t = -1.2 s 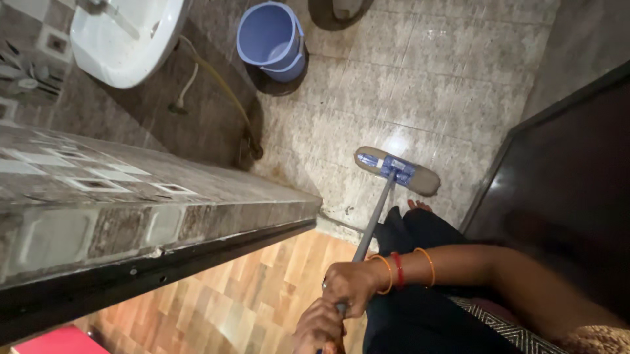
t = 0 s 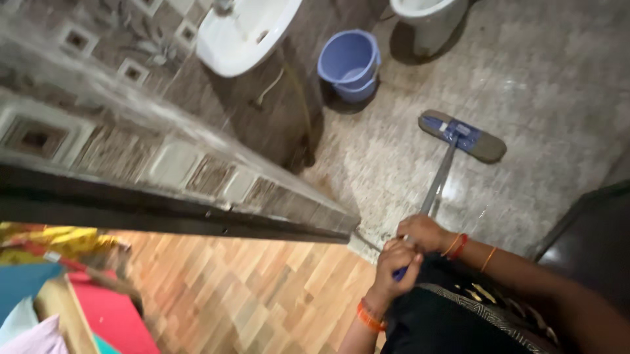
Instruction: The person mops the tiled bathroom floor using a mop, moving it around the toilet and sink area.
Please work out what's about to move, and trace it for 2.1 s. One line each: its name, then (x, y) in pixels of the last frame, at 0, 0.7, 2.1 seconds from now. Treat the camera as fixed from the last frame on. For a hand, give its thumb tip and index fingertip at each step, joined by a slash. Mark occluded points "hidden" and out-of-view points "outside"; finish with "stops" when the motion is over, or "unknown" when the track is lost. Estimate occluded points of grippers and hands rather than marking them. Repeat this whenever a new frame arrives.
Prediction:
flat mop with blue and grey head: (445, 165) (373, 228) (381, 194)
left hand: (419, 256)/(415, 265) outside (416, 298)/(411, 305)
right hand: (406, 245)/(402, 238) (364, 338)/(364, 328) (401, 281)/(382, 268)

